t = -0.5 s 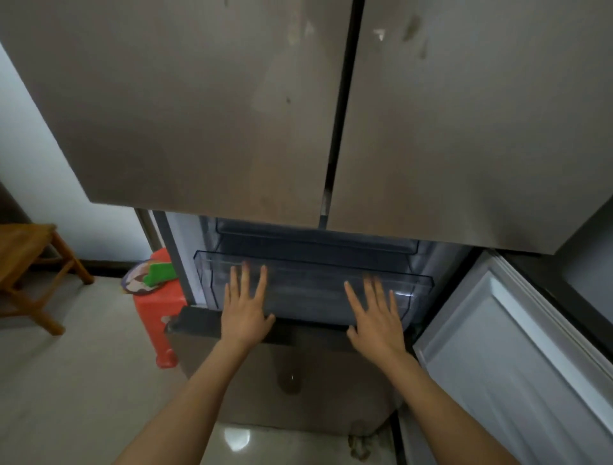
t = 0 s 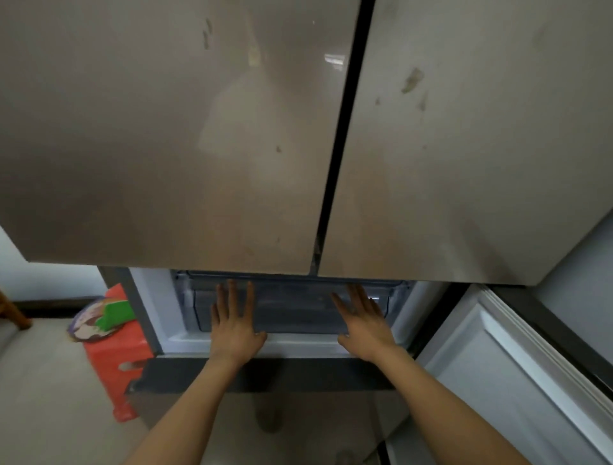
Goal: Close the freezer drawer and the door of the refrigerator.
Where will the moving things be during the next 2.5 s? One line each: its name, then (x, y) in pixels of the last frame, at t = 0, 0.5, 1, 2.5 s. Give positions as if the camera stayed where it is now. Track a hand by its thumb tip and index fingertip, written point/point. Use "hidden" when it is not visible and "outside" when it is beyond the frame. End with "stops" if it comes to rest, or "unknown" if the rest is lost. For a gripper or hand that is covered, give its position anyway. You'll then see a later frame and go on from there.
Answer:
clear plastic freezer drawer: (289, 305) (271, 295) stops
freezer door with white lining: (522, 383) (522, 383) (522, 383) outside
left hand: (266, 330)/(244, 282) (274, 348)/(251, 300) (305, 428)/(287, 367) outside
right hand: (339, 330)/(332, 287) (360, 360)/(352, 320) outside/(502, 441) outside

